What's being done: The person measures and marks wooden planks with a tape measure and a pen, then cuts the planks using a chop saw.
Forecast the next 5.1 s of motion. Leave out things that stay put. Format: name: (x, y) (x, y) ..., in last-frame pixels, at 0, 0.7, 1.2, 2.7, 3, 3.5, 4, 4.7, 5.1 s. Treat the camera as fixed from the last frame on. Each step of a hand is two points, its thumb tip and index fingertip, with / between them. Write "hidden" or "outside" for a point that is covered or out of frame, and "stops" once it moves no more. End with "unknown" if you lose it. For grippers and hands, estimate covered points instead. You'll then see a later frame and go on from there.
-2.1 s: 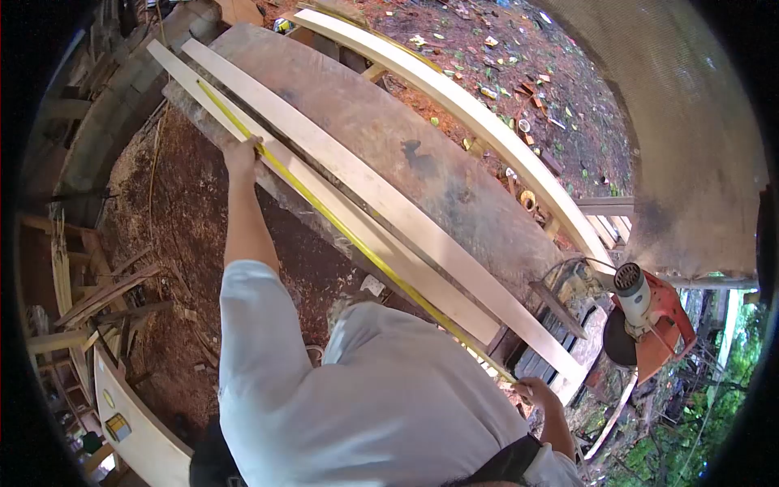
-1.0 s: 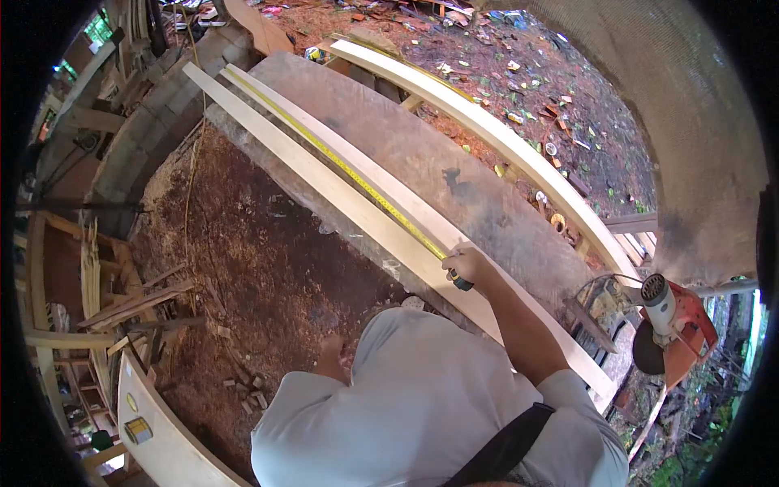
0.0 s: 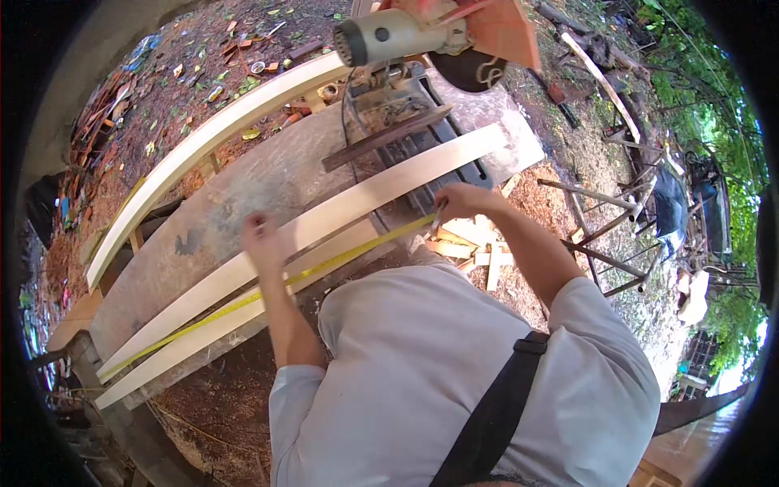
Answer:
yellow and black tape measure: (446, 213) (522, 157) (523, 160) (526, 157) (516, 161) (517, 160) (523, 160) stops
long pale wooden plank: (319, 223) (356, 231) (354, 236) (320, 252) stops
pen: (437, 219) (511, 159) (511, 161) hidden hidden (514, 156) (521, 148) (455, 178) (457, 173)
left hand: (267, 221)/(264, 219) (335, 220)/(323, 218) (418, 236)/(405, 227) (426, 232)/(411, 229) (421, 236)/(407, 236) (422, 236)/(408, 240) (425, 230)/(411, 242) (413, 216)/(390, 211) (414, 218)/(391, 212)
right hand: (442, 223)/(441, 210) (514, 165)/(512, 157) (513, 164)/(512, 159) (481, 168)/(477, 160) (506, 158)/(508, 156) (510, 162)/(510, 158) (509, 150)/(508, 143) (447, 185)/(442, 188) (445, 185)/(442, 187)

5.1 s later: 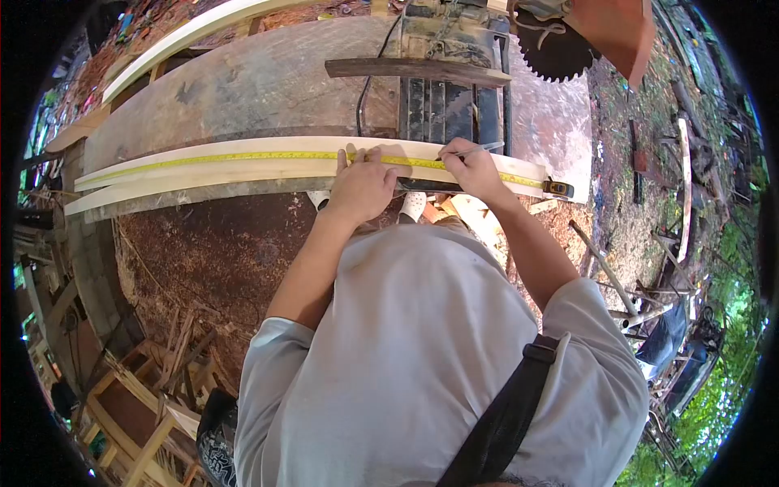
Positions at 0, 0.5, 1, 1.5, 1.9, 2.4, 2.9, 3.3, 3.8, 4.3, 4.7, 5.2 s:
yellow and black tape measure: (559, 189) (558, 189) (559, 188) (559, 189) (550, 186) (544, 185) (554, 200) (451, 197) (337, 182) (293, 127) (291, 68) (306, 44)
long pale wooden plank: (319, 155) (319, 155) (319, 155) (319, 155) (319, 155) (319, 155) (319, 155) (319, 155) (319, 155) (319, 155) (313, 175) (307, 173)
pen: (471, 151) (470, 150) (470, 149) (469, 150) (545, 178) (545, 192) (539, 198) (462, 194) (315, 178) (282, 137) (506, 186) hidden
left hand: (390, 170)/(373, 149) (387, 170)/(371, 150) (386, 171)/(372, 152) (384, 172)/(370, 151) (385, 176)/(373, 150) (355, 161)/(340, 145) (166, 160)/(181, 148) (135, 170)/(141, 159) (135, 164)/(138, 158) (278, 114)/(294, 115) (297, 69)/(293, 67) (230, 128)/(213, 137)
right hand: (448, 156)/(444, 156) (447, 156)/(445, 155) (446, 154)/(444, 153) (445, 157)/(443, 156) (533, 166)/(542, 158) (538, 186)/(546, 179) (541, 202)/(548, 196) (442, 198)/(452, 194) (305, 178)/(323, 169) (269, 137)/(290, 117) (500, 170)/(519, 185) (538, 171)/(540, 177)

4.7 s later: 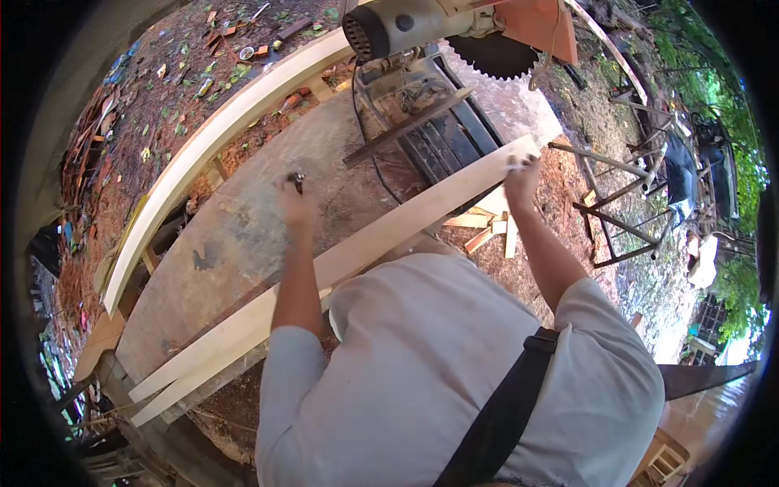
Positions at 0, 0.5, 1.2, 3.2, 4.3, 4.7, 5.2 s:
yellow and black tape measure: (296, 183) (294, 154) stops
long pale wooden plank: (347, 256) (341, 257) (325, 234) (331, 194) (319, 198) stops
pen: (517, 167) hidden hidden hidden (545, 56) (546, 62) (548, 68)
orange and grey chop saw: (477, 24) (477, 24) (477, 24) (477, 33) (474, 77) (472, 81) (474, 87)
left hand: (308, 180)/(300, 181) (285, 263)/(272, 279) (288, 230)/(275, 251) (379, 193)/(358, 187) stops
right hand: (507, 159)/(523, 160) (523, 138)/(527, 141) (511, 93)/(508, 96) outside (520, 88)/(526, 88) (521, 95)/(530, 95) (523, 102)/(534, 107)

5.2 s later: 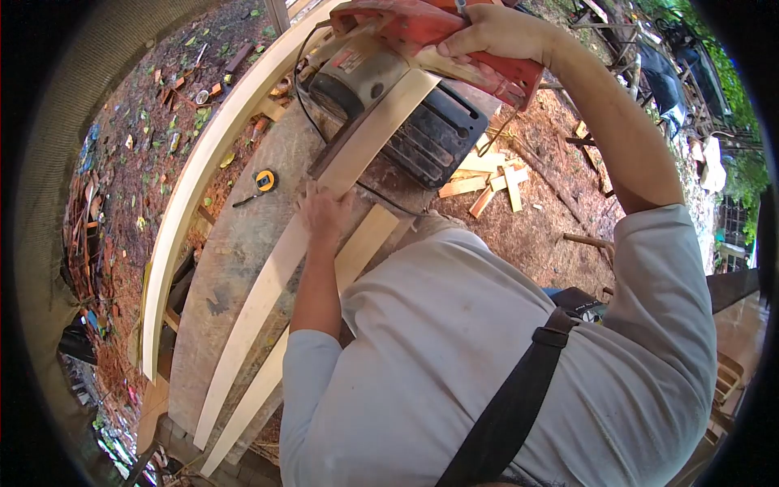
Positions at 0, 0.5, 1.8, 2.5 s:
pen: (461, 7) (459, 6) (464, 8) (485, 42)
right hand: (446, 53)/(465, 53) (442, 50)/(456, 46) (446, 56)/(450, 53) (460, 83)/(456, 68)

